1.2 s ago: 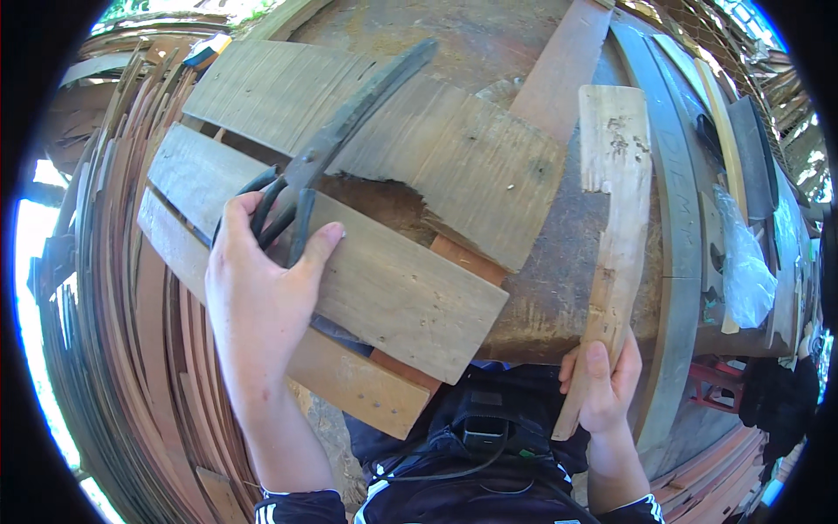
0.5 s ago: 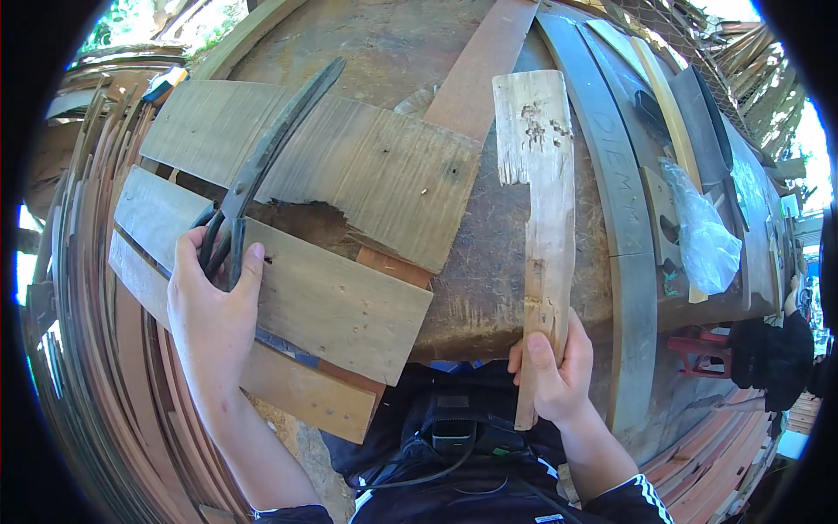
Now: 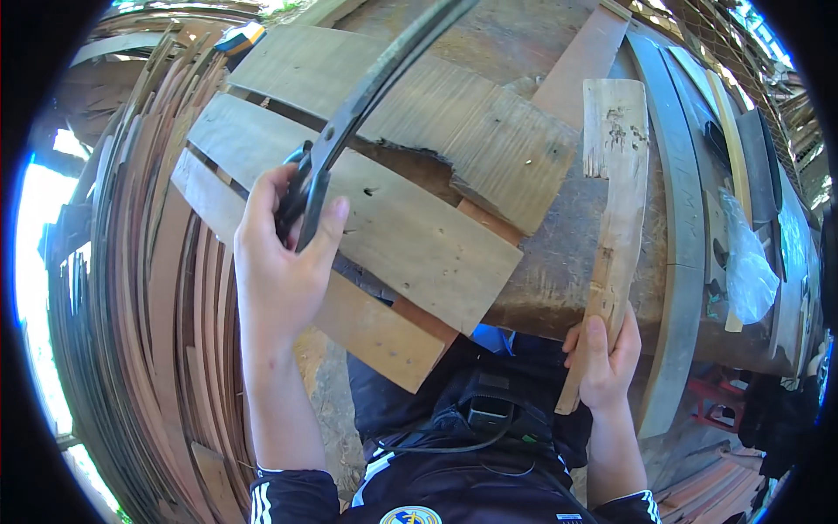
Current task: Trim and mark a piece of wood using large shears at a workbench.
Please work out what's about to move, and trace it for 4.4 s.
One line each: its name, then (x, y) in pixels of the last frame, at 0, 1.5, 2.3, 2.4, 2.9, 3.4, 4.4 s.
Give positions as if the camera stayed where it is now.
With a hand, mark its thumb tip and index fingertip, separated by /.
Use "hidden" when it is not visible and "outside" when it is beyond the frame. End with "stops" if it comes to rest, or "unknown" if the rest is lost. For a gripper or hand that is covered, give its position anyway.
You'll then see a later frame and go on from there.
large metal shears: (338, 131) (171, 142) (144, 211) (145, 212) (255, 193) (237, 264) (206, 285)
pale notched wood piece: (619, 236) (535, 264) (544, 265) (607, 258) (775, 357) (602, 235) (600, 202)
slatted wooden panel: (406, 105) (378, 94) (392, 97) (405, 83) (447, 69) stops
left hand: (342, 200)/(302, 173) (178, 204)/(177, 192) (164, 253)/(165, 231) (169, 258)/(171, 236) (246, 273)/(232, 248) (270, 296)/(265, 292) (246, 323)/(237, 313)
right hand: (595, 316)/(587, 307) (529, 415)/(526, 362) (552, 367)/(536, 346) (607, 333)/(590, 307) (708, 394)/(735, 326) (596, 321)/(609, 282) (597, 297)/(619, 249)

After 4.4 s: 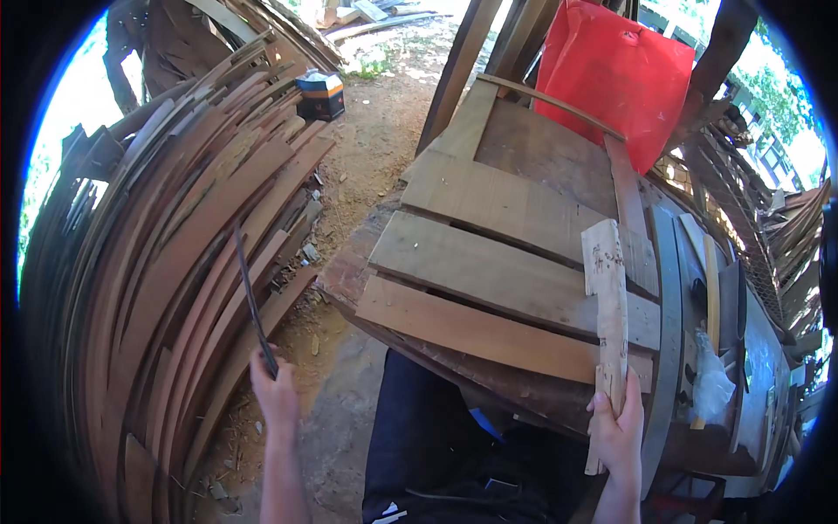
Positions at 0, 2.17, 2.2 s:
large metal shears: (254, 314) (381, 230) (379, 232)
pale notched wood piece: (610, 334) (436, 306) (452, 312)
left hand: (284, 366)/(276, 354) (321, 257)/(338, 219) (319, 255)/(335, 218)
right hand: (600, 395)/(617, 366) (479, 381)/(492, 322) (455, 377)/(466, 316)

